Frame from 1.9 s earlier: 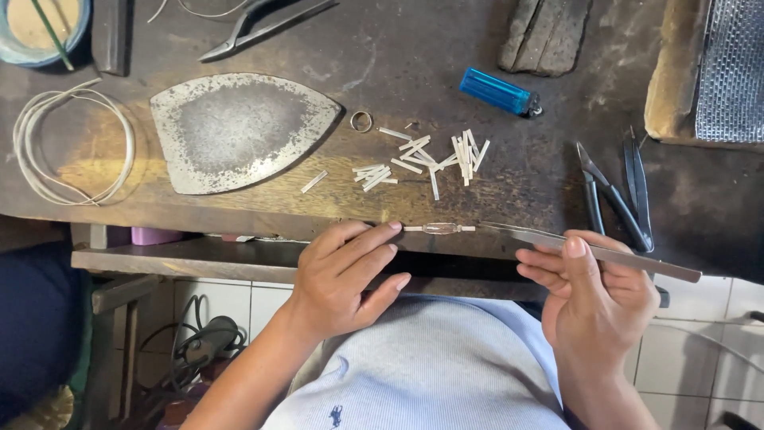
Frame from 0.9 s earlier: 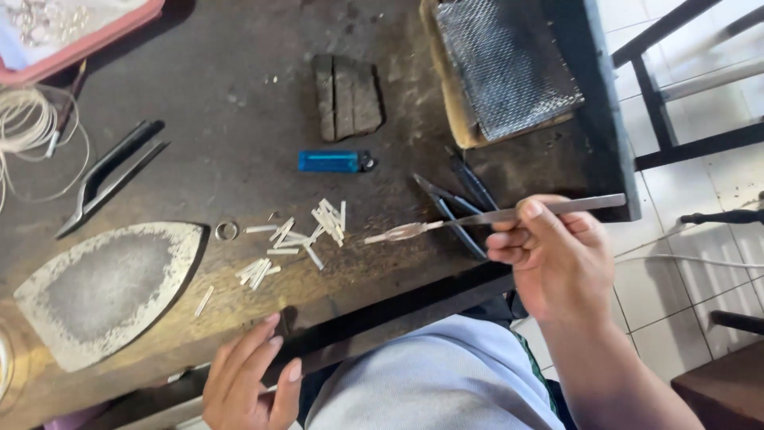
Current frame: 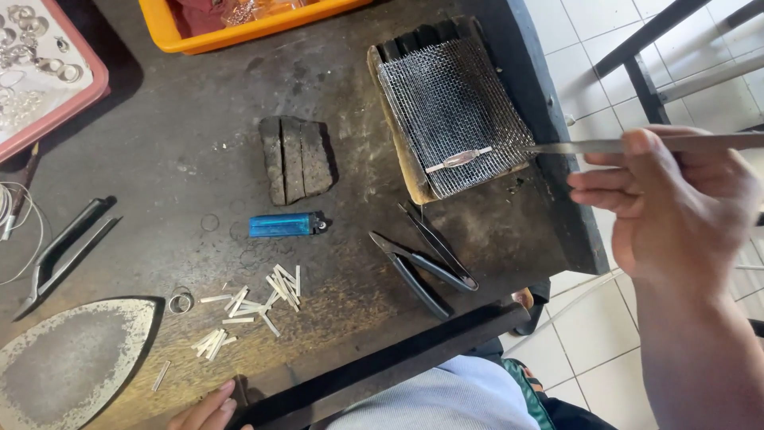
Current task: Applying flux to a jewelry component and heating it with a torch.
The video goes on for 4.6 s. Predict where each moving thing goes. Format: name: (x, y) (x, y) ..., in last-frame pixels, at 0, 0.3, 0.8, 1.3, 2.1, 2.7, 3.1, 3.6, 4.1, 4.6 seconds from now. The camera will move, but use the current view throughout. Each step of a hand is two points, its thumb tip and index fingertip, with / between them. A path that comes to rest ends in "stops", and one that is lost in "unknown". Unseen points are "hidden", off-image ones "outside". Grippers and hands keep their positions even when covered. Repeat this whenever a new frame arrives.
long steel tweezers: (651, 145) (594, 322) (457, 248) stops
blue lighter: (288, 225) (288, 225) (288, 225) (288, 225) (288, 225) (276, 348) outside outside outside outside
left hand: outside/(236, 395) (250, 427)/(232, 396) (237, 427)/(230, 405) outside (266, 268)/(276, 236) (250, 244)/(265, 258) outside outside (309, 417)/(308, 418) (304, 422)/(299, 418)
right hand: (634, 132)/(620, 138) (534, 302)/(526, 277) (473, 260)/(452, 225) (468, 388)/(464, 372) (477, 411)/(478, 422) (476, 423)/(475, 407) (453, 420)/(450, 399) (515, 272)/(516, 263) (471, 270)/(468, 255) (483, 279)/(481, 271)

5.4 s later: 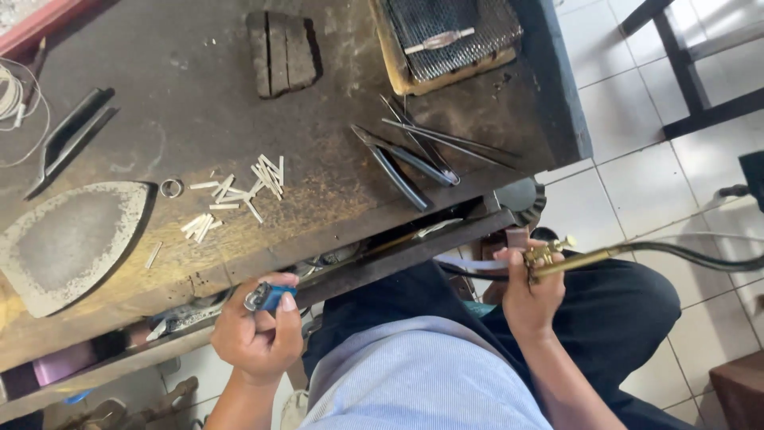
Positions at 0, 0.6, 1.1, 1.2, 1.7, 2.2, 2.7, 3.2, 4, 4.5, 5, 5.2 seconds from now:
long steel tweezers: (450, 141) (450, 141) (450, 141) (450, 141) (450, 141) (450, 141) (450, 141) (450, 141) (450, 141) (450, 141) (427, 143) (395, 146)
blue lighter: (271, 297) (407, 288) (454, 257) (458, 261) (458, 257) (416, 200) (399, 180) (441, 238) (335, 200) (302, 175) stops
brass gas torch with curved black neck: (639, 247) (585, 204) (510, 161) (507, 164) (528, 172) (579, 190) (505, 199) (527, 192) (653, 93) (664, 89) (616, 106) (634, 96)
left hand: (279, 295)/(261, 276) (423, 298)/(428, 286) (493, 266)/(507, 247) (494, 274)/(507, 255) (504, 271)/(507, 258) (438, 214)/(444, 188) (352, 126)/(439, 168) (404, 190)/(487, 236) (327, 215)/(328, 173) (394, 152)/(409, 122) (388, 127)/(384, 128) (365, 136)/(369, 130)
right hand: (517, 251)/(526, 247) (495, 295)/(495, 276) (499, 296)/(501, 305) (500, 303)/(493, 291) (501, 299)/(498, 293) (507, 284)/(501, 262) (491, 292)/(493, 292) (504, 279)/(502, 272) (612, 190)/(616, 176) (614, 179)/(630, 189) (597, 195)/(630, 196) (614, 187)/(637, 184)

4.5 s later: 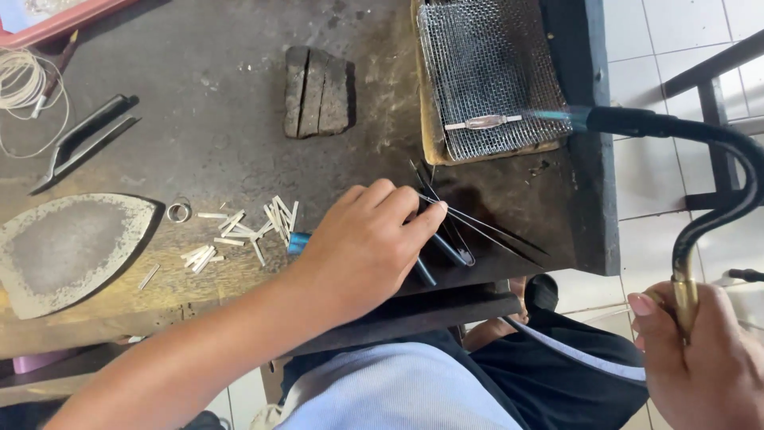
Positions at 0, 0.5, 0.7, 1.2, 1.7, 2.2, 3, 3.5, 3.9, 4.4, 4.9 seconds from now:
long steel tweezers: (482, 227) (457, 227) (426, 235) (424, 259) (398, 178) (431, 187) (441, 195) stops
brass gas torch with curved black neck: (714, 219) (657, 217) (679, 212) (681, 215) outside (705, 232) (709, 238) (681, 242) (688, 237) (737, 237) (676, 238)
left hand: (419, 233)/(440, 207) (419, 217)/(414, 219) (394, 239)/(399, 234) (455, 263)/(461, 235) (427, 175)/(427, 140) (442, 181)/(446, 160) (454, 181)/(458, 167) (449, 182)/(456, 168) (449, 180)/(453, 167) (450, 183)/(455, 170) (447, 184)/(448, 171)
right hand: (640, 297)/(654, 307) (619, 306)/(652, 312) (638, 302)/(662, 302) (633, 302)/(670, 304) (698, 303)/(712, 306) (655, 309)/(672, 314) (654, 311)/(679, 318) (643, 316)/(662, 316) (642, 313)/(666, 315) (667, 311)/(684, 315) (633, 311)/(665, 313)

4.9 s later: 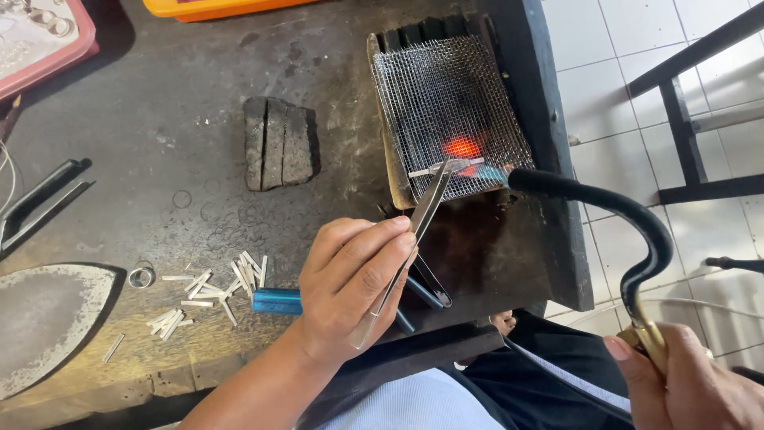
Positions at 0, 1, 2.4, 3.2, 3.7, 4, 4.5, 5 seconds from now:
long steel tweezers: (403, 252) (398, 244) (391, 246) (372, 244) (376, 247) (379, 251) (394, 256) (398, 251)
brass gas torch with curved black neck: (647, 268) (650, 265) (661, 267) (625, 264) (611, 264) (644, 257) (636, 269) (738, 282)
left hand: (413, 247)/(412, 238) (406, 243)/(405, 230) (398, 248)/(397, 235) (377, 253)/(377, 232) (382, 251)/(379, 235) (386, 257)/(387, 239) (403, 258)/(404, 241) (403, 256)/(402, 242)
right hand: (612, 344)/(643, 343) (613, 341)/(635, 341) (622, 343)/(649, 345) (605, 346)/(635, 336) (601, 349)/(628, 339) (604, 345)/(635, 348) (611, 356)/(639, 353) (666, 344)/(683, 350)

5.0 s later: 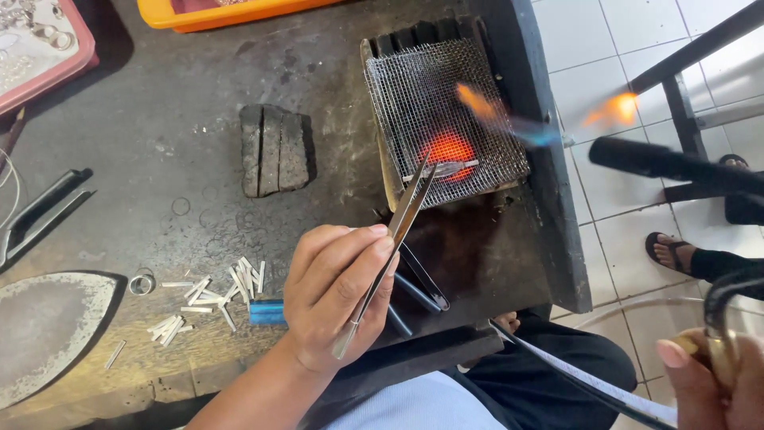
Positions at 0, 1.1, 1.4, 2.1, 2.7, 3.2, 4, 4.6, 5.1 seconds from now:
long steel tweezers: (387, 257) (359, 249) (356, 252) (365, 260) (375, 261) (385, 262) (390, 261) (375, 253) (377, 259)
brass gas torch with curved black neck: (738, 282) (650, 269) (677, 267) (621, 266) (663, 261) (648, 267) (646, 268) (663, 266) (626, 258)
left hand: (392, 261)/(390, 248) (364, 258)/(361, 242) (361, 260)/(361, 242) (373, 264)/(370, 247) (384, 263)/(378, 248) (391, 260)/(391, 251) (398, 260)/(395, 252) (380, 261)/(379, 251) (382, 263)/(382, 254)
right hand: (666, 346)/(684, 352) (611, 347)/(642, 355) (627, 351)/(660, 359) (599, 355)/(631, 343) (616, 350)/(650, 368) (615, 354)/(642, 353) (619, 349)/(644, 353) (626, 347)/(654, 354) (611, 350)/(646, 352)

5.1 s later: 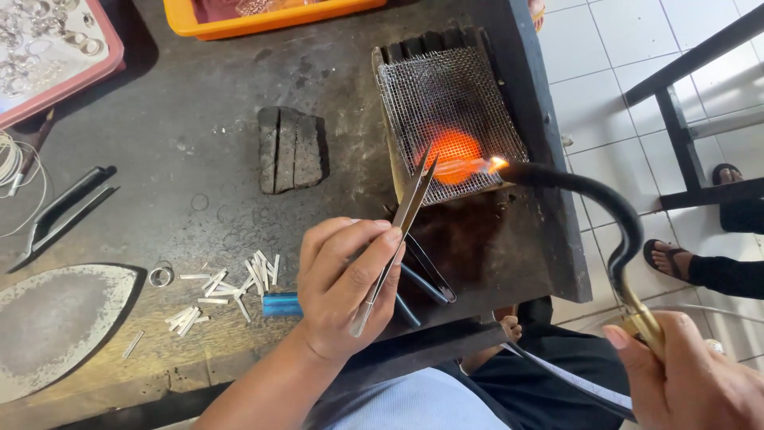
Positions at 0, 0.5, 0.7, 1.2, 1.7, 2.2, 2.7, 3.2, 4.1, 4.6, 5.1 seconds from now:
long steel tweezers: (395, 241) (405, 238) (407, 237) (414, 235) (405, 236) (428, 235) (410, 234) (430, 234) stops
brass gas torch with curved black neck: (625, 248) (659, 258) (641, 262) (657, 253) (620, 257) (664, 258) (670, 270) (651, 264) stops
left hand: (400, 246)/(400, 236) (404, 247)/(407, 236) (410, 241)/(409, 235) (415, 240)/(417, 232) (406, 243)/(405, 237) (426, 240)/(432, 232) (407, 244)/(410, 240) (429, 239)/(434, 231) stops
right hand: (614, 336)/(648, 338) (633, 342)/(661, 355) (618, 345)/(647, 339) (631, 327)/(649, 338) (611, 333)/(636, 326) (628, 331)/(657, 338) (631, 340)/(656, 343) (625, 330)/(649, 332) (616, 334)/(648, 333) (617, 328)/(645, 328) (615, 331)/(643, 329)

